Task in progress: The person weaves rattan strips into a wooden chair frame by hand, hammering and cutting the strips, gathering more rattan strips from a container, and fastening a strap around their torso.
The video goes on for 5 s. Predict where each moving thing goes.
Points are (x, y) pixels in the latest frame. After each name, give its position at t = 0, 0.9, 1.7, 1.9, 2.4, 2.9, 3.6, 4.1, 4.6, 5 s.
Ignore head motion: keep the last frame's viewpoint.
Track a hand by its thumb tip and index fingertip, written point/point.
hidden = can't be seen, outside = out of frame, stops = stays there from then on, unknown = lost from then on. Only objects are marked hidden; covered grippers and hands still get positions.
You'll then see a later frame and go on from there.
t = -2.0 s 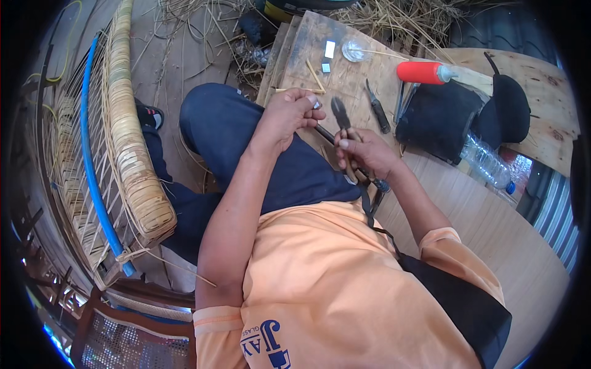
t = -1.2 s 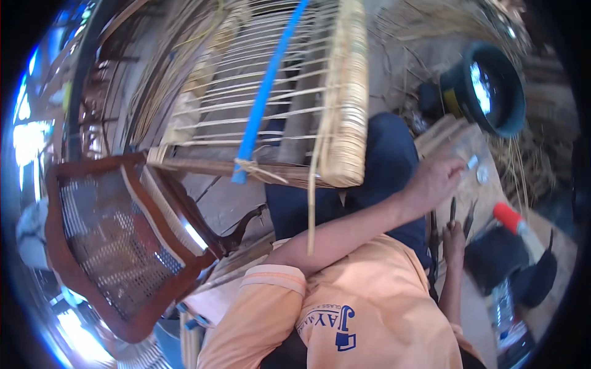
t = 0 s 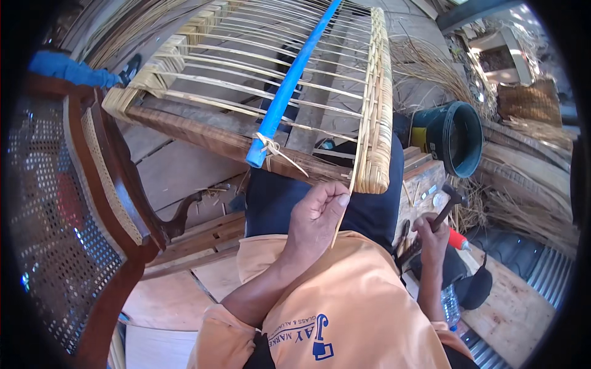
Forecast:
hammer with dark handle: (428, 231) (388, 218) (387, 248) stops
thin glue applicator stick: (445, 214) (445, 214) (441, 214) (442, 216) (428, 208) (434, 204) (434, 203) (429, 201) (415, 196) (376, 193)
small clear glue cup: (440, 200) (440, 200) (440, 200) (440, 200) (427, 198) (426, 199) (424, 198) (431, 197) stops
short rattan strip end: (344, 210) (361, 207) (361, 207) (361, 207) (361, 207) hidden hidden hidden (353, 195) (338, 198)
left hand: (347, 197)/(348, 193) (325, 195)/(328, 192) (383, 254)/(389, 253) (424, 246)/(430, 242) (416, 211)/(417, 210) (416, 209)/(415, 208) (413, 210)/(414, 208) (430, 220)/(435, 215) (351, 231)/(353, 224) (327, 220)/(336, 219)
right hand: (418, 221)/(418, 225) (375, 233)/(383, 231) (439, 215)/(441, 211) (439, 217)/(439, 213) (428, 217)/(424, 211) (432, 211)/(430, 207) (434, 212)/(430, 210) (444, 225)/(441, 222) (427, 212)/(428, 203) (397, 208)/(395, 198)

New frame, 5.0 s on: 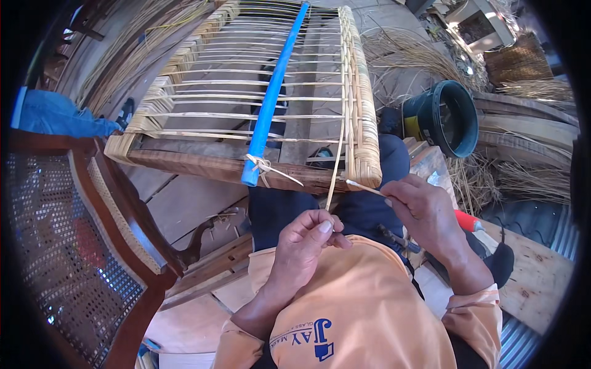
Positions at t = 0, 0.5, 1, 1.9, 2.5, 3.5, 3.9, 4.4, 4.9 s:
thin glue applicator stick: (368, 189) (358, 179) (361, 182) (454, 189) hidden (413, 196) (413, 196) (413, 196) hidden
short rattan strip end: (330, 201) (332, 217) (336, 219) (338, 218) (338, 218) (346, 220) stops
left hand: (325, 224)/(334, 222) (334, 227)/(342, 226) (338, 228)/(346, 227) (292, 211)/(295, 206) (319, 173)/(320, 166) (339, 170)/(342, 166) (342, 170)/(343, 167) (345, 174)/(344, 170) (348, 176)/(345, 169)
right hand: (393, 200)/(389, 191) (383, 196)/(379, 185) (380, 197)/(375, 187) (452, 191)/(453, 188) (354, 215)/(344, 227) (345, 222)/(353, 235) (347, 224)/(356, 235) (345, 224)/(351, 234) (398, 251)/(406, 241)

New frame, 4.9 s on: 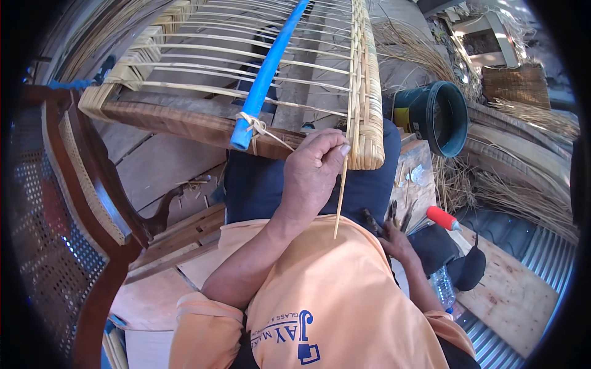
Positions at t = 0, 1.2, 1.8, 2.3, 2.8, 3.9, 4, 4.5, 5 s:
hammer with dark handle: (379, 230) (407, 183) (408, 180) (424, 162) (408, 180) (403, 188) (408, 185) (400, 193) (404, 187)
short rattan strip end: (341, 198) (339, 198) (338, 197) (337, 194) (337, 201) (329, 222) stops
left hand: (345, 151)/(342, 143) (346, 152)/(344, 146) (342, 154)/(343, 146) (335, 172)/(333, 169) (351, 163)/(356, 183) stops
right hand: (376, 238)/(384, 229) (415, 211)/(426, 214) (422, 203)/(427, 207) (431, 193)/(432, 200) (418, 212)/(427, 208) (416, 224)/(420, 214) (414, 224)/(418, 214) (414, 222)/(418, 209) (411, 223)/(415, 209)

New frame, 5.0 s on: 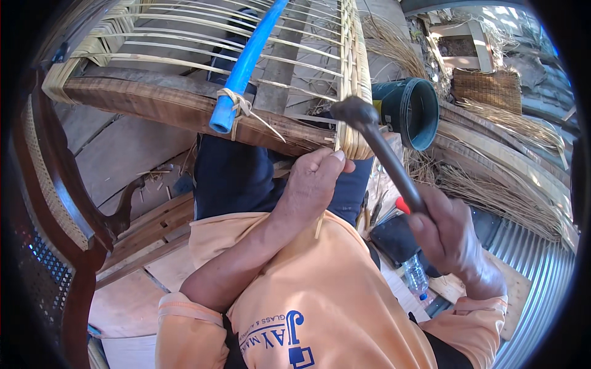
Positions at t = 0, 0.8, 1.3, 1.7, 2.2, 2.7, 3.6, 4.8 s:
hammer with dark handle: (402, 180) (399, 184) (371, 213) (346, 213) (363, 204) stops
black and orange scissors: hidden hidden hidden hidden (330, 253) (336, 248) (362, 221) hidden
wooden chair frame woven with rattan: (229, 51) (229, 51) (243, 46) (246, 31) (243, 18) (252, 33) (244, 39) (244, 39)
short rattan strip end: (320, 220) (321, 219) (328, 192) (328, 192) (328, 192) (328, 192) (323, 199) hidden
left hand: (339, 157)/(346, 173) (337, 156)/(344, 172) (296, 157)/(321, 128) (296, 147)/(295, 115) (302, 152)/(296, 116) (322, 163)/(320, 129) (331, 188)/(336, 162) (312, 196)/(309, 179)
right hand: (408, 215)/(409, 201) (411, 204)/(411, 196) (365, 224)/(365, 226) (340, 225)/(345, 221) (337, 248)/(341, 250) (326, 261)/(328, 262) (352, 198)/(342, 222) (350, 224)/(356, 215)

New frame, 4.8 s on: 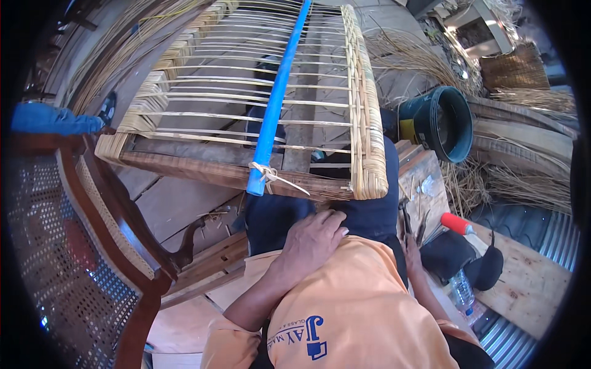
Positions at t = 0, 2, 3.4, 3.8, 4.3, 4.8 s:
wooden chair frame woven with rattan: (263, 101) (278, 71) (302, 51) (311, 48) stops
bundle of rattan strips: (425, 57) (425, 57) (425, 57) (407, 74) (396, 82) (390, 92)
left hand: (343, 232)/(340, 217) (182, 194)/(168, 181) (233, 191)/(179, 180) (244, 187)/(190, 173) (247, 183)/(189, 174) (243, 188)/(193, 171)
right hand: (396, 247)/(403, 237) (370, 124)/(369, 126) (359, 66)/(370, 62) (352, 120)/(356, 117) (371, 56)/(391, 60) (388, 82)/(408, 96)

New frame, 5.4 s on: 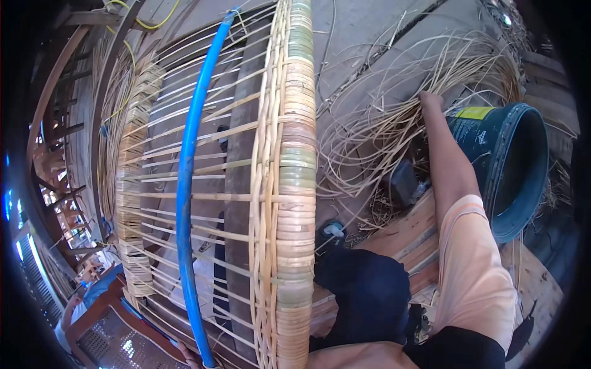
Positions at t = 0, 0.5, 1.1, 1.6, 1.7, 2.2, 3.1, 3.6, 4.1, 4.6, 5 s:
wooden chair frame woven with rattan: (205, 184) (199, 223) (199, 222) (199, 225) (196, 222) (202, 205) (197, 227) (185, 265) stops
bundle of rattan strips: (420, 100) (460, 90) hidden (559, 134) (561, 126) (556, 140) stops
long single rattan strip: hidden hidden (335, 25) (335, 25) (335, 25) (335, 25) hidden hidden (247, 367) (266, 323) (251, 342)
left hand: (194, 361)/(180, 348) (207, 355)/(185, 344) (192, 346)/(182, 329) (193, 350)/(183, 332) (195, 348)/(184, 332) (190, 345)/(184, 328) (199, 337)/(194, 321) outside (221, 367)/(222, 364) outside (252, 366)/(251, 359)
right hand: (417, 93)/(429, 97) (492, 53)/(485, 49) unknown

